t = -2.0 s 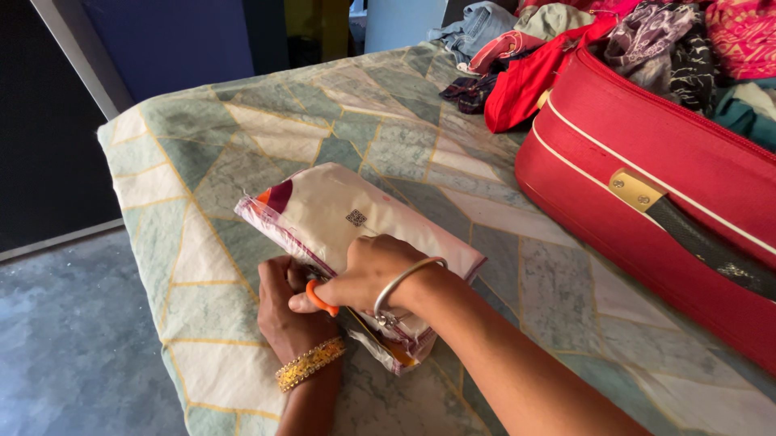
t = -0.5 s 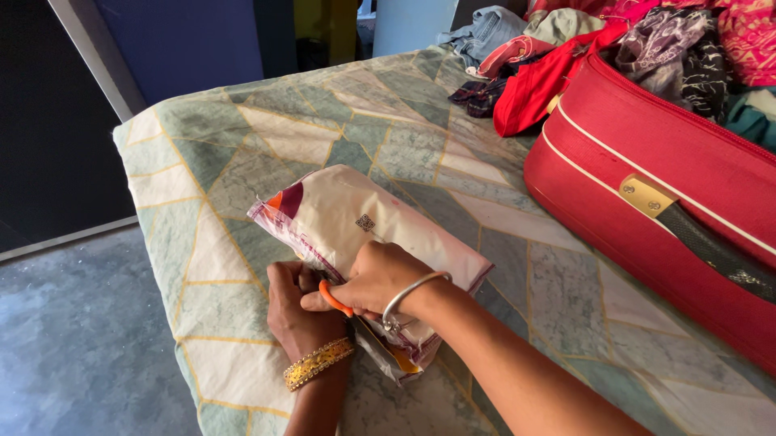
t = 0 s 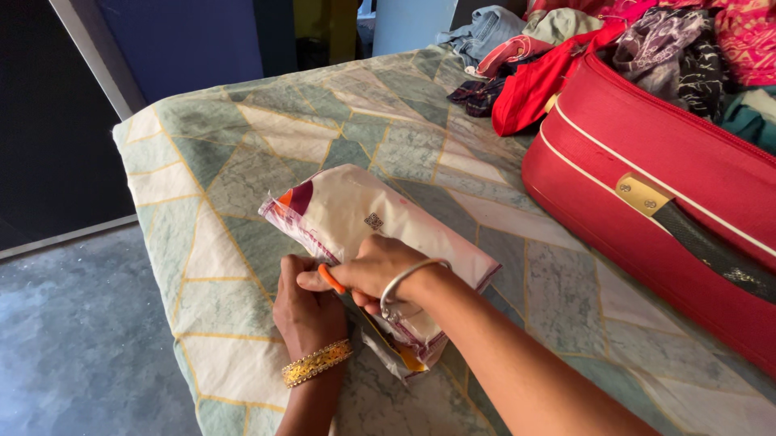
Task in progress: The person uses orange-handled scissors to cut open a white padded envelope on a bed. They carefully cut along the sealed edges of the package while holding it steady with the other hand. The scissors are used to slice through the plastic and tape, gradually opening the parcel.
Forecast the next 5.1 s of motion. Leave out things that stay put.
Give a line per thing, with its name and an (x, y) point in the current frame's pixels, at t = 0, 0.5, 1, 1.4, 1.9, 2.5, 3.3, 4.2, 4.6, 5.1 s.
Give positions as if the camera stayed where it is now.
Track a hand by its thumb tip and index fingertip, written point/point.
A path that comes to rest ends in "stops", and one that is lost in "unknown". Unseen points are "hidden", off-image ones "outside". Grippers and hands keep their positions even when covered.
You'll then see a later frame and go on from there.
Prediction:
orange-handled scissors: (329, 274) (337, 290) (320, 271) (335, 289) (342, 289) (347, 301) (336, 293) (382, 287) (401, 327) (370, 278)
left hand: (322, 268)/(312, 269) (319, 268)/(302, 259) (318, 271)/(313, 270) (324, 272)/(308, 274) (313, 265)/(304, 260) (310, 265)/(305, 271) (319, 270)/(308, 272) (309, 272)/(297, 245) (310, 264)/(313, 237) (344, 267)/(351, 251)
right hand: (304, 283)/(367, 304) (319, 309)/(374, 319) (299, 282)/(366, 300) (315, 308)/(373, 311) (322, 301)/(382, 316) (324, 318)/(383, 329) (305, 300)/(358, 321) (361, 329)/(409, 319) (403, 354)/(427, 308) (374, 304)/(402, 266)

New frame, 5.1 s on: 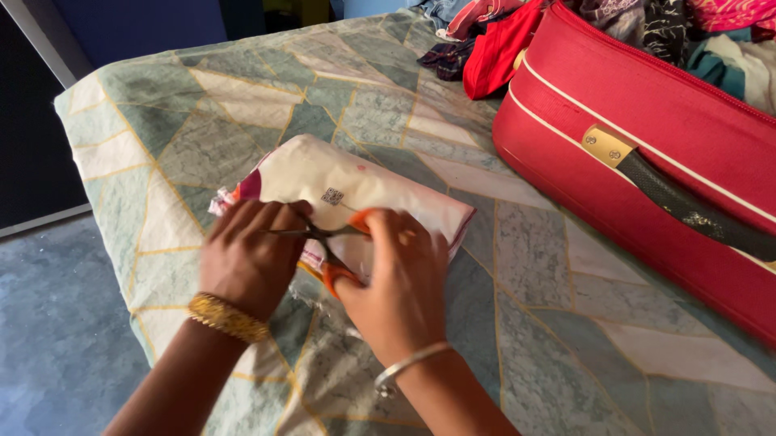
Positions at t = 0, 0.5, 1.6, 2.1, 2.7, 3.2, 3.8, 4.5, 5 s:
orange-handled scissors: (327, 241) (364, 275) (383, 275) (432, 247) (386, 268) (404, 252) (493, 313) (486, 325) (478, 322)
white plastic-wrapped parcel: (343, 216) (350, 226) (339, 227) (349, 226) (347, 224) (345, 220) (348, 226) (353, 227) (362, 231)
left hand: (305, 234)/(312, 217) (310, 269)/(308, 253) (326, 246)/(311, 260) (370, 313)/(353, 282) (355, 310)/(339, 245) (359, 307)/(332, 236) (393, 275)/(377, 291) (415, 286)/(397, 270) (325, 235)/(316, 232)
right hand: (335, 267)/(359, 227) (367, 302)/(393, 261) (384, 306)/(407, 267) (408, 270)/(439, 244) (410, 277)/(423, 252) (391, 275)/(427, 251) (464, 300)/(468, 307) (454, 309)/(467, 315) (445, 314)/(463, 314)

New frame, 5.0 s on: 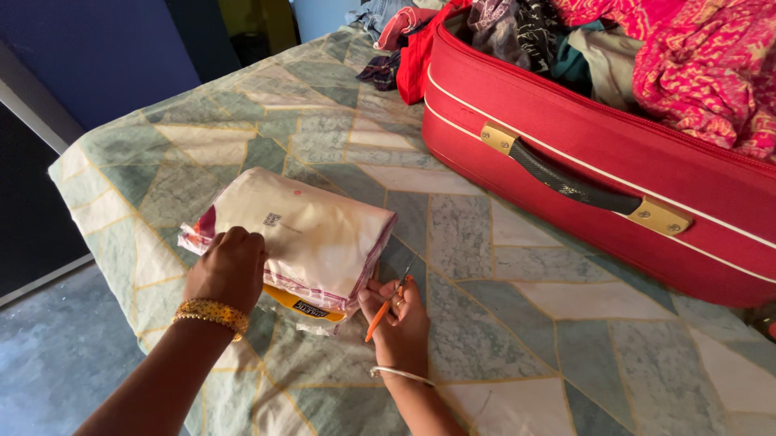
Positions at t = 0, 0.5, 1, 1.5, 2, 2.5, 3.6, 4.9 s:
orange-handled scissors: (393, 297) (393, 297) (354, 300) (341, 304) (290, 275) (209, 289) (247, 287) (203, 273)
white plastic-wrapped parcel: (293, 242) (290, 240) (288, 244) (286, 242) (287, 245) (302, 239) (291, 238) (275, 242)
left hand: (268, 250)/(261, 249) (345, 317)/(332, 293) (283, 301)/(247, 271) (239, 272)/(220, 265) (249, 277)/(212, 256) (262, 269)/(224, 252) (240, 258)/(225, 250) (231, 261)/(214, 258)
right hand: (365, 295)/(381, 292) (366, 294)/(380, 295) (338, 312)/(365, 288) (330, 315)/(356, 290) (291, 300)/(330, 282) (212, 327)/(277, 292) (231, 307)/(286, 303) (179, 289)/(238, 289)

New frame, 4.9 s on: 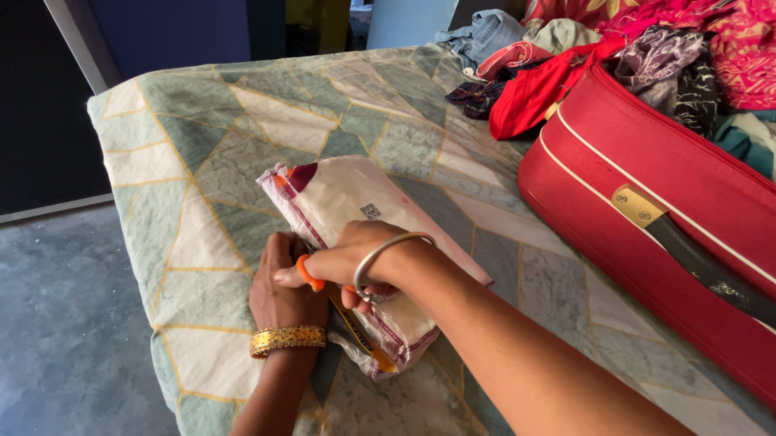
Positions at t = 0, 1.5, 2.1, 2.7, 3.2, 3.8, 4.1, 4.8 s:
orange-handled scissors: (308, 266) (312, 265) (316, 272) (308, 261) (293, 240) (311, 242) (306, 239) (307, 259)
left hand: (316, 255)/(297, 246) (318, 258)/(298, 254) (314, 256)/(297, 256) (311, 252)/(298, 251) (303, 250)/(296, 246) (314, 249)/(277, 216) (300, 233)/(281, 227) (296, 241)/(286, 244)
right hand: (282, 280)/(337, 296) (287, 285)/(364, 298) (294, 289)/(366, 312) (275, 275)/(343, 286) (270, 254)/(332, 270) (286, 257)/(342, 272) (280, 251)/(341, 271) (280, 277)/(346, 294)

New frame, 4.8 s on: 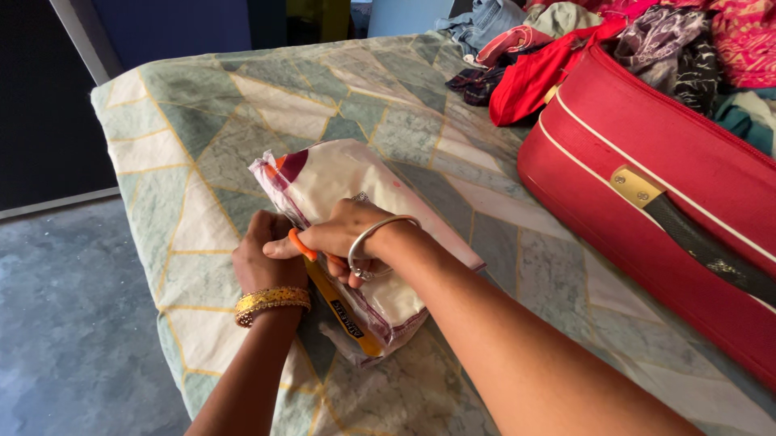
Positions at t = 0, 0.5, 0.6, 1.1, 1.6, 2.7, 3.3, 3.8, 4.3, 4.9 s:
orange-handled scissors: (301, 240) (300, 243) (299, 241) (293, 242) (285, 241) (286, 220) (284, 247) (289, 263) (274, 258) (275, 265)
white plastic-wrapped parcel: (365, 237) (359, 238) (358, 237) (360, 240) (357, 239) (357, 239) (363, 244) (355, 245) (350, 245) (346, 247)
left hand: (292, 225)/(283, 228) (281, 221)/(277, 233) (280, 221)/(278, 232) (290, 233)/(278, 234) (290, 230)/(277, 230) (279, 216)/(267, 208) (280, 247)/(275, 242) (277, 256)/(267, 262) (273, 264)/(263, 249) (261, 252)/(237, 252)
right hand: (274, 256)/(340, 274) (269, 258)/(336, 272) (269, 254)/(333, 270) (260, 257)/(324, 268) (254, 256)/(321, 259) (257, 226)/(314, 245) (252, 265)/(322, 270) (272, 292)/(337, 278) (257, 286)/(322, 267) (257, 293)/(318, 276)

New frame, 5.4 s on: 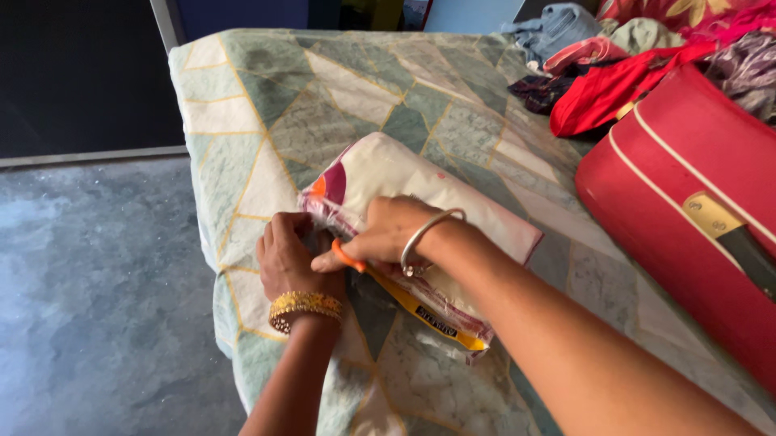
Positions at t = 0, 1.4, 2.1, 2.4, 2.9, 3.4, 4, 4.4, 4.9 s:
orange-handled scissors: (341, 248) (324, 242) (318, 244) (318, 246) (340, 259) (396, 294) (478, 326) (464, 299) (475, 283)
white plastic-wrapped parcel: (416, 235) (398, 231) (395, 231) (396, 230) (402, 228) (420, 231) (453, 233) (459, 226) (457, 219)
left hand: (325, 232)/(307, 223) (321, 240)/(303, 242) (321, 242)/(298, 242) (320, 246)/(305, 248) (320, 249)/(274, 233) (321, 253)/(316, 224) (387, 299)/(371, 245) (362, 260)/(370, 236) (404, 290)/(382, 275)
right hand: (321, 272)/(387, 268) (311, 272)/(374, 244) (303, 272)/(366, 258) (304, 276)/(367, 255) (332, 278)/(375, 263) (392, 334)/(454, 319) (473, 351)/(517, 347) (438, 320)/(461, 338) (452, 285)/(467, 292)

